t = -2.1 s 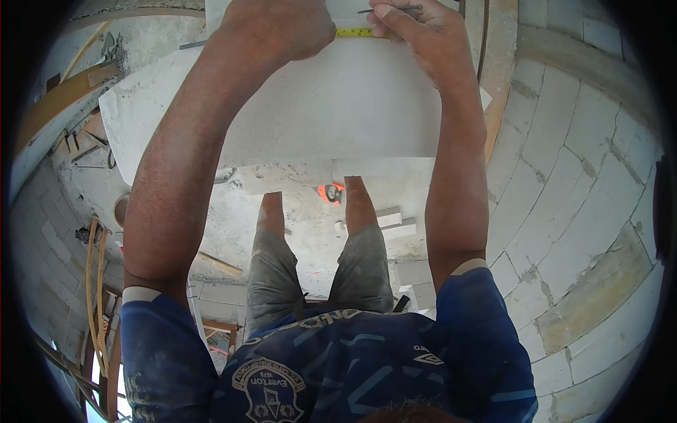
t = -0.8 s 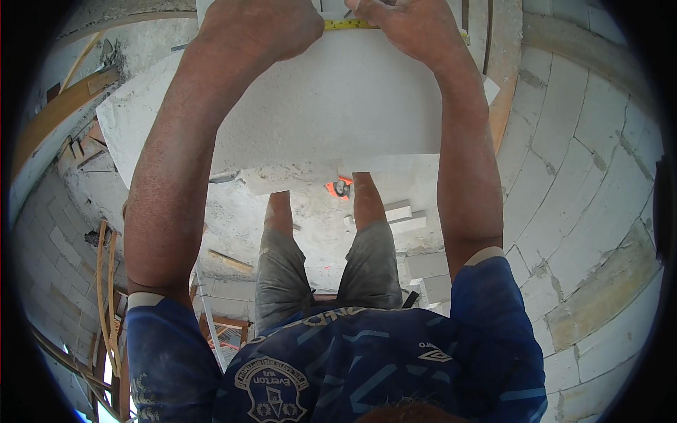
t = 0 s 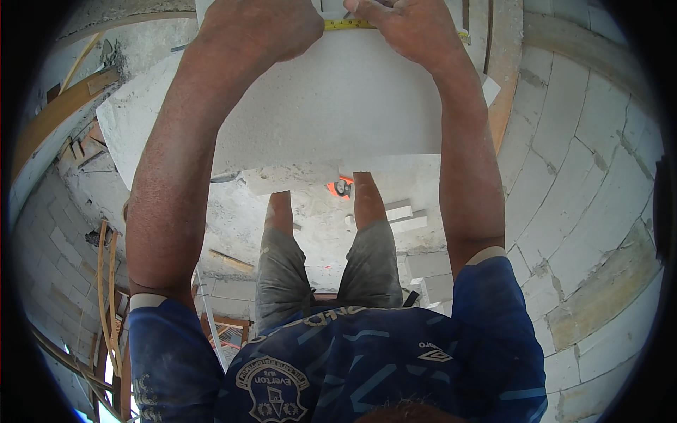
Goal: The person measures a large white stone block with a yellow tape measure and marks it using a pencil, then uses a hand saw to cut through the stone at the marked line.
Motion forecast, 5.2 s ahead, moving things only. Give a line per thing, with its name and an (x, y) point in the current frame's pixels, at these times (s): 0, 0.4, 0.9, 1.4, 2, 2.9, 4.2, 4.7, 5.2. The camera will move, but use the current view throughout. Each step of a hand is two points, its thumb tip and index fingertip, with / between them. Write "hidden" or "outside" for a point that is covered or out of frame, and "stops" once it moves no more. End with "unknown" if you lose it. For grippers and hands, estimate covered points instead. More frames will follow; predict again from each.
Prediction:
green tape measure with yellow blade: (338, 24) (337, 24) (336, 24) (335, 25) (337, 25) (336, 24) (393, 101) (382, 147) (372, 150)
thin grey marking pencil: (352, 11) (353, 10) (352, 10) (359, 3) (360, 4) (352, 11) (507, 162) (486, 174) (485, 165)
left hand: (303, 26)/(272, 29) (303, 28)/(272, 33) (304, 23)/(272, 27) (303, 24)/(276, 29) (304, 25)/(275, 26) (311, 21)/(280, 24) (345, 96)/(307, 93) (337, 148)/(309, 155) (327, 149)/(302, 157)
right hand: (356, 4)/(359, 4) (356, 6)/(359, 7) (356, 4)/(357, 5) (348, 5)/(351, 9) (345, 4)/(352, 8) (355, 3)/(359, 2) (503, 150)/(500, 148) (485, 165)/(480, 162) (476, 158)/(475, 149)

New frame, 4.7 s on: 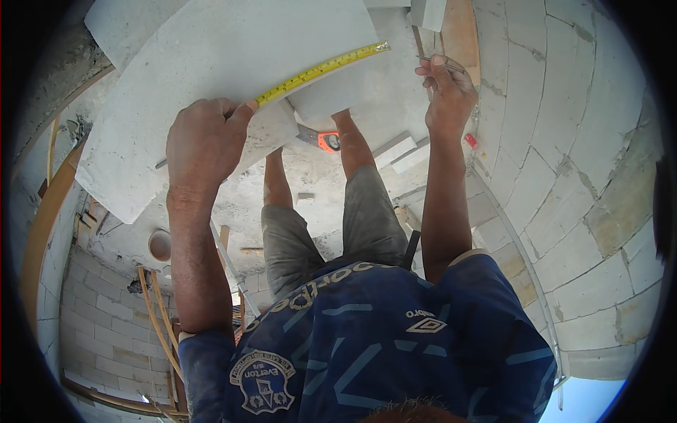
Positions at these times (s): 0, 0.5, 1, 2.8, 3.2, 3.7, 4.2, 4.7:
green tape measure with yellow blade: (298, 79) (289, 87) (266, 102) (260, 105) (262, 103) (266, 99) (276, 95) (264, 102)
thin grey marking pencil: (442, 65) (411, 45) (288, 65) (275, 72) (274, 72) (287, 42) (366, 36) (281, 68)
left hand: (249, 101)/(234, 120) (242, 107)/(231, 124) (246, 117)/(229, 141) (239, 121)/(227, 139) (238, 121)/(226, 141) (239, 120)/(225, 139) (241, 106)/(231, 123) (239, 116)/(224, 136)
right hand: (435, 55)/(431, 55) (393, 41)/(394, 34) (281, 75)/(283, 71) (267, 85)/(273, 79) (266, 88)/(272, 80) (265, 46)/(269, 41) (344, 38)/(350, 30) (273, 82)/(277, 78)

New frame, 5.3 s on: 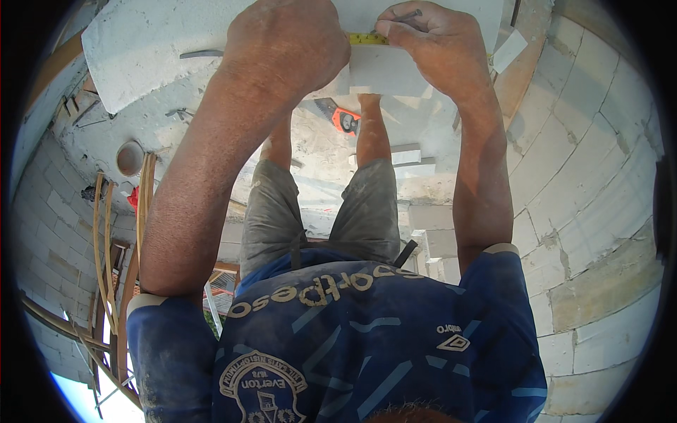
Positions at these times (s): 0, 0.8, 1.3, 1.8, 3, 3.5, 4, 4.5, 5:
green tape measure with yellow blade: (360, 39) (360, 39) (386, 39) (409, 59) (195, 141) (172, 162) (170, 174) (159, 199) (197, 200)
thin grey marking pencil: (398, 19) (395, 22) (512, 9) (538, 112) (387, 143) hidden hidden hidden hidden
left hand: (326, 41)/(293, 55) (328, 44)/(294, 53) (331, 26)/(302, 36) (354, 45)/(322, 52) (167, 172)/(170, 180) (165, 192)/(177, 200) (167, 201)/(177, 206) (148, 182)/(167, 186) (181, 178)/(198, 178)
right hand: (384, 25)/(385, 24) (380, 28)/(381, 23) (482, 1)/outside (539, 102)/(535, 98) (377, 139)/(377, 135) (271, 116)/(284, 123) (261, 135)/(272, 132) (280, 133)/(276, 124) (181, 150)/(187, 109)

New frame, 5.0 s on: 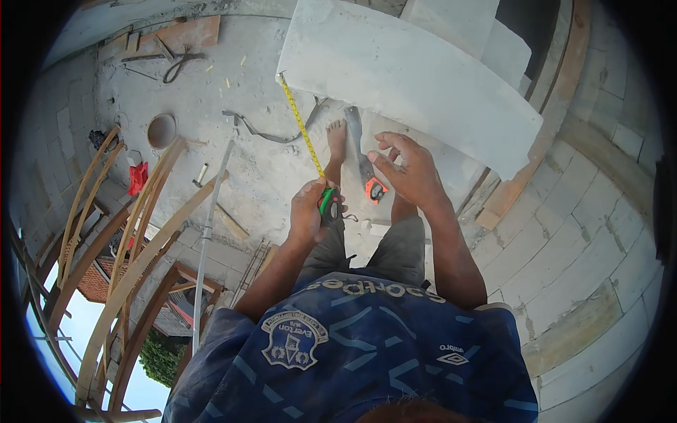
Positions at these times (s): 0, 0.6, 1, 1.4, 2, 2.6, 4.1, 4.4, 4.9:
green tape measure with yellow blade: (326, 198) (350, 138) (381, 122) (408, 117) (421, 119) (443, 130) (448, 137) (445, 134) (315, 85)
left hand: (322, 175)/(334, 182) (330, 120)/(341, 124) (366, 105)/(372, 110) (383, 98)/(391, 104) (339, 83)/(336, 73) (348, 91)/(349, 90) (283, 74)/(269, 69) stops
right hand: (368, 158)/(377, 136) (344, 167)/(347, 116) (378, 141)/(374, 103) (410, 133)/(403, 98) (426, 133)/(424, 105) (452, 145)/(449, 118) (456, 152)/(461, 128) (453, 150)/(459, 124) (374, 124)/(388, 89)

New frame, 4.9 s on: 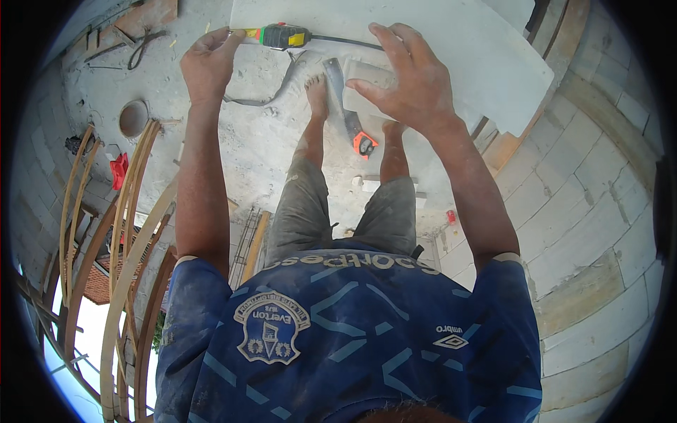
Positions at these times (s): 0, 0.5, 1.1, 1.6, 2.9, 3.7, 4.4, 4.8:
green tape measure with yellow blade: (282, 36) (330, 46) (438, 81) (437, 79) (420, 74) (381, 60) stops
thin grey marking pencil: hidden hidden hidden hidden hidden (383, 148) (338, 76) (346, 65)
left hand: (241, 29)/(226, 29) (246, 27)/(232, 28) (246, 28)/(246, 24) (328, 33)/(329, 33) (322, 46)/(330, 37) (327, 42)/(329, 38) (328, 41)/(328, 36) (325, 45)/(333, 41)
right hand: (358, 73)/(374, 28) (347, 58)/(345, 33) (448, 97)/(454, 72) (447, 94)/(452, 70) (433, 90)/(441, 66) (410, 120)/(376, 128) (340, 86)/(343, 78) (343, 73)/(347, 63)

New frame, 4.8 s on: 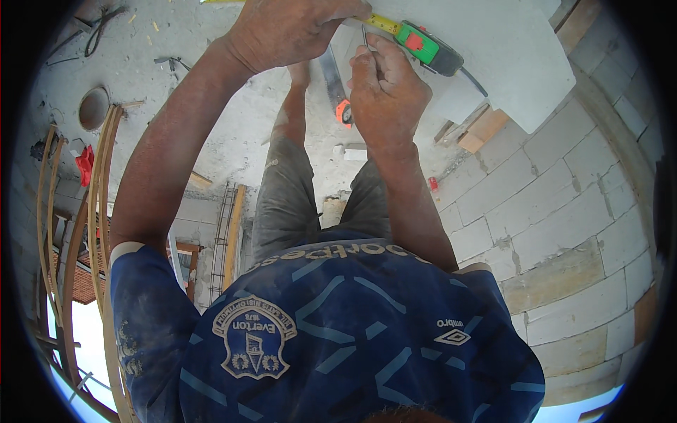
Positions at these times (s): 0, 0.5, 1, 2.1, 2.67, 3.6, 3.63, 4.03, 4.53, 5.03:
thin grey marking pencil: (367, 42) (364, 37) (363, 36) (361, 33) (358, 30) (359, 30) (358, 30) (339, 93) (362, 42) (361, 33)
right hand: (362, 53)/(366, 39) (355, 47)/(362, 37) (357, 46)/(362, 37) (358, 43)/(360, 35) (354, 39)/(356, 39) (357, 40)/(357, 34) (356, 39)/(356, 34) (341, 89)/(343, 80) (357, 53)/(361, 43) (355, 45)/(360, 35)

